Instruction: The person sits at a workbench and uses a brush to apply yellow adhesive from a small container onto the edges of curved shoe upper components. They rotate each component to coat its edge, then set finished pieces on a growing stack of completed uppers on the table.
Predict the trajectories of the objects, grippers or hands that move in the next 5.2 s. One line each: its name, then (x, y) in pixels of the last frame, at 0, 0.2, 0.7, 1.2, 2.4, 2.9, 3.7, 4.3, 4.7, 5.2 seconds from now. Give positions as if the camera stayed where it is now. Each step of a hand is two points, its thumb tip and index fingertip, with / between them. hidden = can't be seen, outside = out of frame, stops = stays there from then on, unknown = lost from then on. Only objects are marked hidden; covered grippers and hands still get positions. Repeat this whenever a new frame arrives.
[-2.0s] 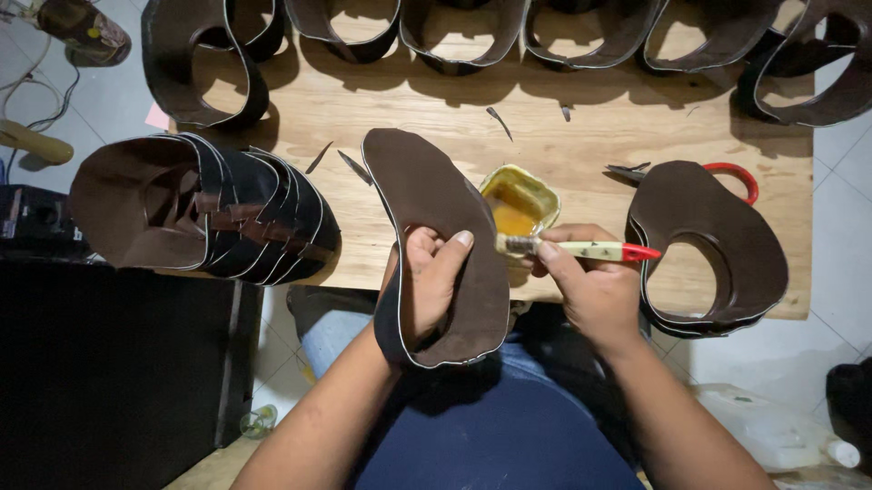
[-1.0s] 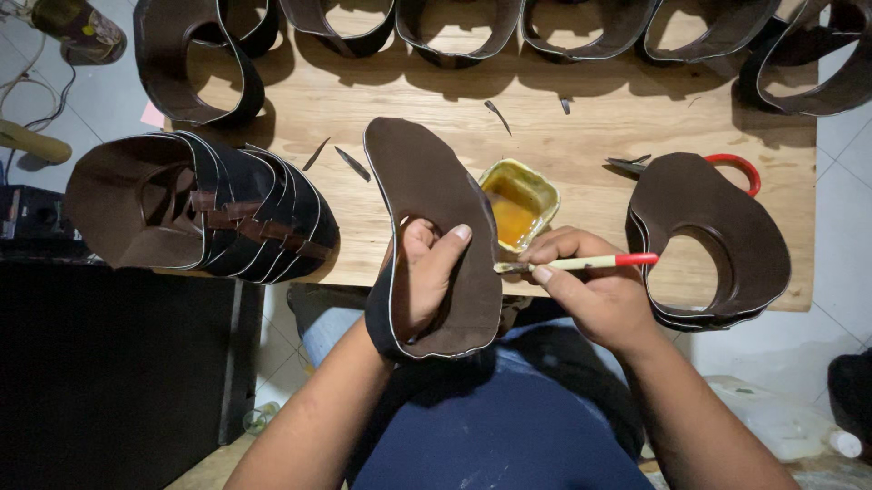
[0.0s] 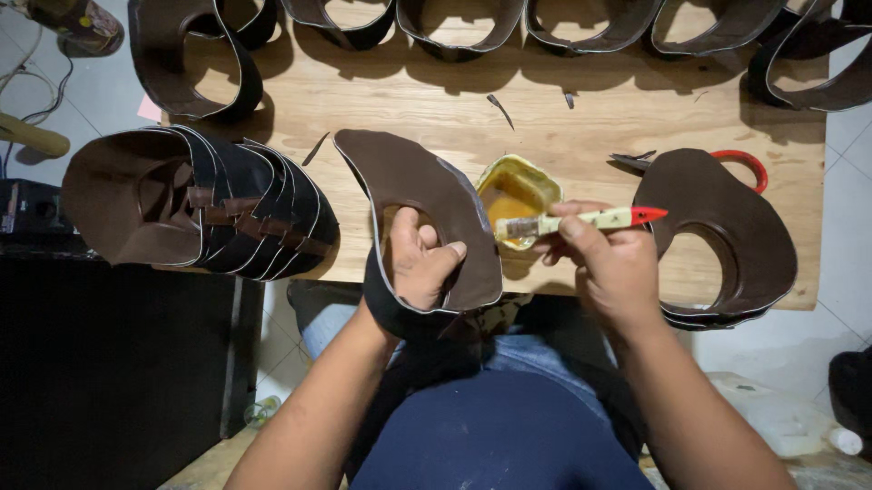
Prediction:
brown and black shoe upper: (425, 229) (425, 228) (433, 230) (411, 230) (430, 219) (435, 220) (434, 224) (421, 228) (424, 253) (360, 259)
red-tipped glue brush: (582, 222) (580, 230) (584, 246) (558, 213) (576, 224) (554, 239) (561, 245) (573, 250) (543, 272) (545, 191)
left hand: (457, 249)/(445, 203) (459, 250)/(449, 204) (462, 251)/(455, 233) (436, 233)/(433, 218) (468, 237)/(481, 239) (469, 234)/(479, 231) (466, 232)/(472, 220) (457, 239)/(463, 226) (462, 229)/(472, 222) (430, 245)/(427, 211)
right hand: (571, 221)/(558, 211) (569, 231)/(555, 217) (550, 246)/(547, 233) (537, 228)/(539, 209) (536, 234)/(539, 218) (521, 256)/(523, 243) (525, 266)/(526, 252) (531, 260)/(538, 240) (514, 273)/(519, 260) (525, 202)/(534, 187)

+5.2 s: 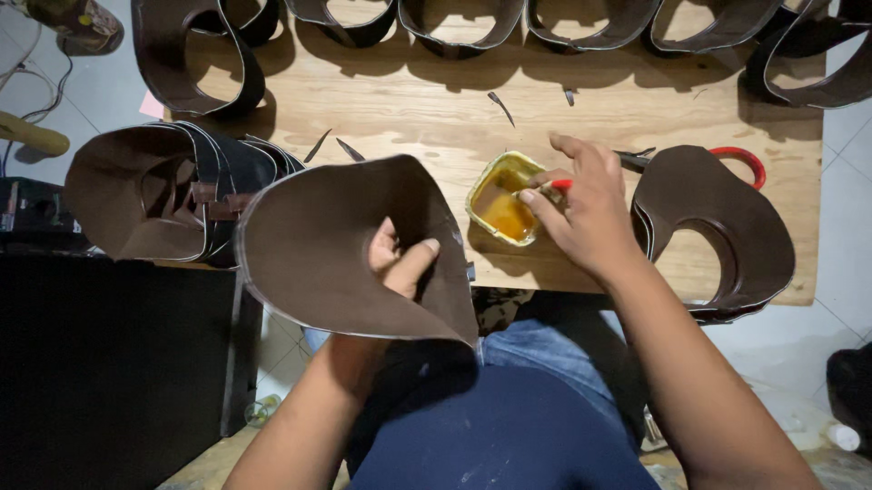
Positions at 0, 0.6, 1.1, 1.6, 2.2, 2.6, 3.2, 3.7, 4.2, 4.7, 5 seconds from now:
brown and black shoe upper: (361, 256) (388, 223) (476, 269) (405, 261) (466, 269) (402, 234) (439, 249) (415, 279) (430, 282) (445, 280) (432, 274)
red-tipped glue brush: (545, 188) (597, 209) (555, 222) (577, 217) (559, 221) (557, 237) (561, 217) (567, 235) (557, 250) (557, 238) (549, 234)
left hand: (431, 242)/(428, 208) (457, 245)/(470, 228) (466, 242)/(469, 231) (462, 220)/(470, 206) (472, 240)/(474, 215) (474, 237)/(479, 213) (474, 244)/(482, 225) (477, 246)/(481, 228) (469, 244)/(474, 227) (474, 236)/(482, 214) (471, 234)/(480, 217)
right hand: (525, 199)/(534, 184) (562, 223)/(559, 214) (526, 236)/(529, 223) (543, 232)/(545, 217) (529, 235)/(530, 221) (527, 251)/(528, 239) (532, 217)/(538, 203) (535, 244)/(539, 228) (528, 263)/(527, 254) (530, 240)/(534, 225) (527, 232)/(535, 221)

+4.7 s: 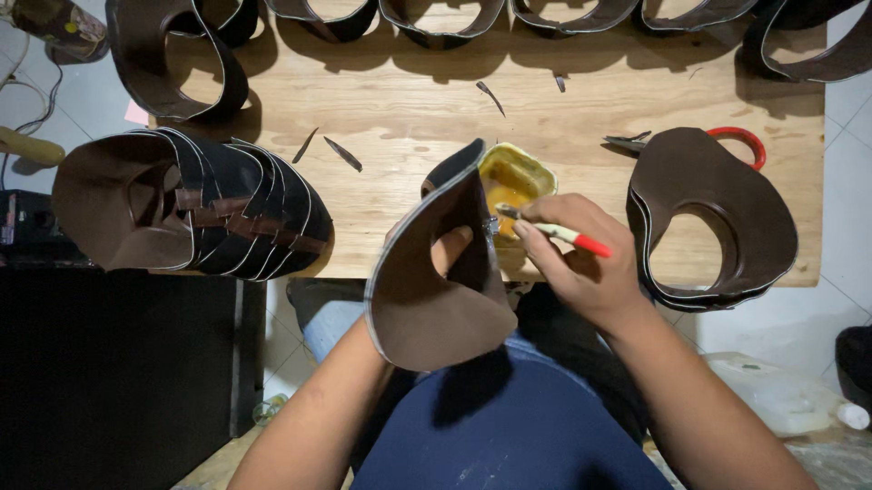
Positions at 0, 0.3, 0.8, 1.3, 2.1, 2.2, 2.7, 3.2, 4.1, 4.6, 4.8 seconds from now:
brown and black shoe upper: (440, 276) (428, 271) (431, 289) (432, 304) (449, 291) (441, 293) (448, 298) (441, 308) (456, 285) (464, 283) (462, 281)
red-tipped glue brush: (552, 230) (544, 226) (601, 226) (580, 247) (562, 259) (560, 263) (573, 263) (555, 196) (609, 207) (566, 217) (570, 225)
left hand: (468, 231)/(476, 208) (464, 229)/(474, 211) (452, 241)/(456, 211) (458, 228)/(456, 194) (463, 235)/(463, 216) (463, 232)/(464, 215) (461, 238)/(455, 211) (442, 243)/(432, 215) (473, 270)/(473, 233) (485, 266)/(485, 250) (488, 259)/(490, 251)
right hand: (524, 233)/(528, 217) (521, 225)/(529, 213) (561, 237)/(564, 225) (540, 257)/(538, 239) (527, 271)/(528, 260) (528, 271)/(529, 259) (533, 276)/(533, 268) (538, 207)/(540, 190) (569, 216)/(571, 204) (534, 224)/(534, 205) (533, 225)/(536, 207)

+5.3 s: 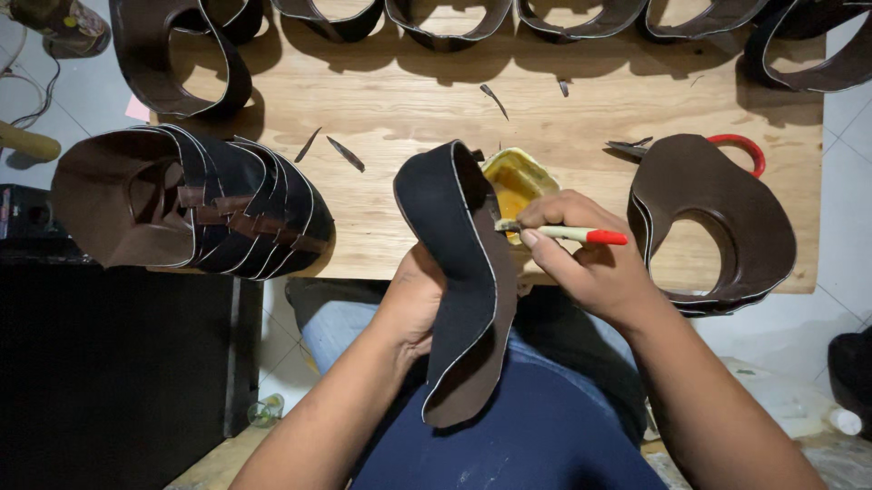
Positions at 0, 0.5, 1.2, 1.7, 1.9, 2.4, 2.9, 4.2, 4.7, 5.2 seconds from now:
brown and black shoe upper: (463, 279) (454, 282) (450, 284) (438, 283) (428, 266) (444, 255) (445, 256) (441, 266) (437, 275) (434, 275)
red-tipped glue brush: (561, 233) (590, 246) (571, 256) (537, 191) (573, 192) (594, 229) (582, 226) (599, 235) (587, 239) (593, 224)
left hand: (490, 259)/(490, 239) (467, 270)/(467, 206) (468, 266)/(460, 202) (462, 280)/(469, 252) (452, 261)/(463, 241) (473, 250)/(484, 230) (478, 253)/(490, 237) (480, 252)/(498, 245) (476, 251)/(491, 247) (484, 262)/(500, 259)
right hand: (532, 241)/(529, 228) (556, 257)/(553, 242) (535, 265)/(534, 250) (516, 203)/(524, 189) (548, 200)/(556, 182) (558, 230)/(554, 219) (549, 233)/(547, 222) (560, 241)/(559, 232) (551, 249)/(550, 242) (566, 226)/(562, 217)

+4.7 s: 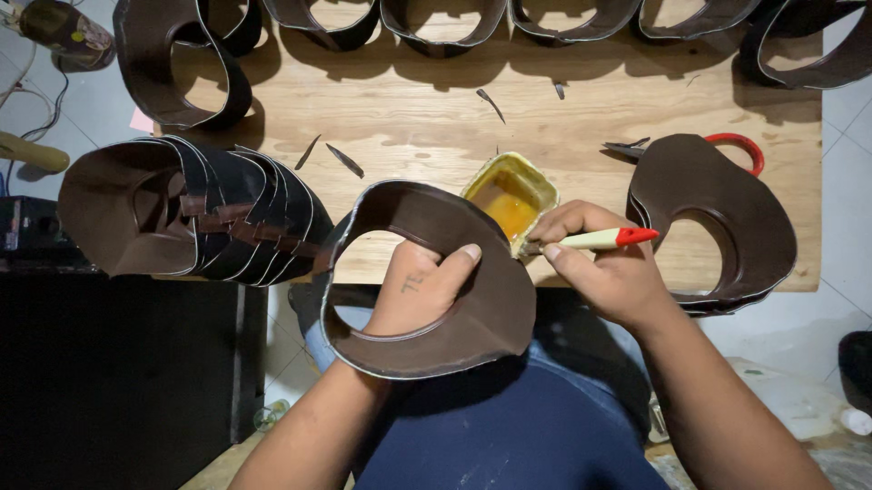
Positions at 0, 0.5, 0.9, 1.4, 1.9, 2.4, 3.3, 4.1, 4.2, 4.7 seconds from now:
brown and black shoe upper: (436, 279) (434, 279) (433, 284) (408, 320) (410, 306) (418, 314) (405, 308) (409, 321) (408, 320) (401, 316)
red-tipped glue brush: (586, 241) (592, 225) (592, 229) (531, 188) (600, 207) (598, 213) (609, 221) (597, 214) (589, 221) (589, 232)
left hand: (475, 254)/(490, 250) (483, 265)/(499, 262) (481, 262)/(497, 257) (426, 257)/(443, 258) (457, 271)/(479, 265) (468, 275)/(484, 271) (464, 273)/(485, 261) (454, 253)/(477, 250) (451, 255)/(472, 248) (445, 246)/(469, 238)
right hand: (551, 251)/(550, 244) (565, 228)/(561, 219) (556, 237)/(557, 227) (509, 202)/(519, 186) (564, 224)/(562, 208) (555, 227)/(555, 215) (566, 235)/(572, 227) (568, 219)/(562, 201) (562, 223)/(557, 212) (551, 239)/(550, 232)

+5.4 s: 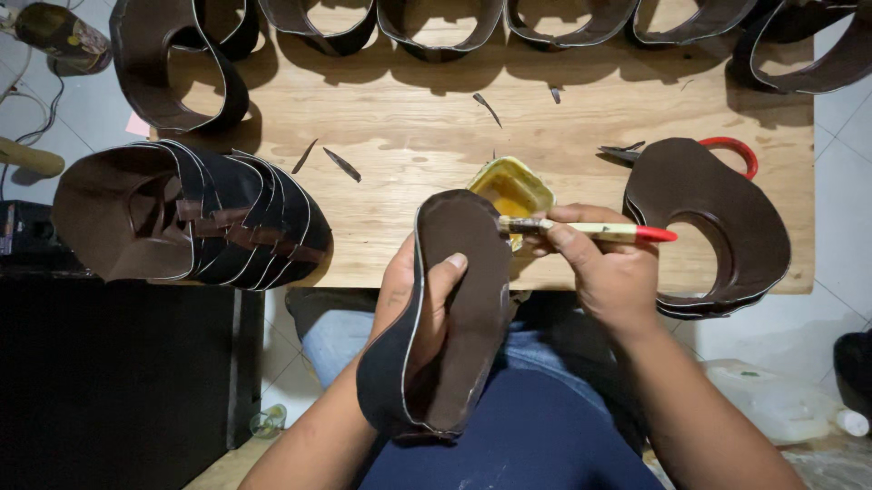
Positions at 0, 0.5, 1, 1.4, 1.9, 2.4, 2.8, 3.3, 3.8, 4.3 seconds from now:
brown and black shoe upper: (443, 320) (440, 311) (445, 328) (454, 335) (455, 331) (451, 329) (449, 327) (455, 329) (454, 321) (447, 308)
red-tipped glue brush: (586, 230) (584, 260) (601, 205) (588, 238) (575, 250) (575, 264) (575, 286) (582, 222) (593, 242) (577, 267)
left hand: (457, 262)/(470, 228) (451, 246)/(456, 209) (459, 259)/(489, 252) (484, 306)/(498, 307) (484, 302)/(498, 294) (478, 297)/(492, 287) (476, 293)/(490, 283) (487, 305)/(505, 304) (481, 301)/(491, 290) (475, 285)/(490, 277)
right hand: (560, 233)/(555, 218) (545, 256)/(542, 250) (565, 208)/(563, 195) (556, 240)/(554, 227) (539, 257)/(535, 238) (540, 271)/(536, 257) (545, 289)/(540, 278) (546, 233)/(548, 219) (562, 247)/(559, 232) (547, 272)/(543, 259)

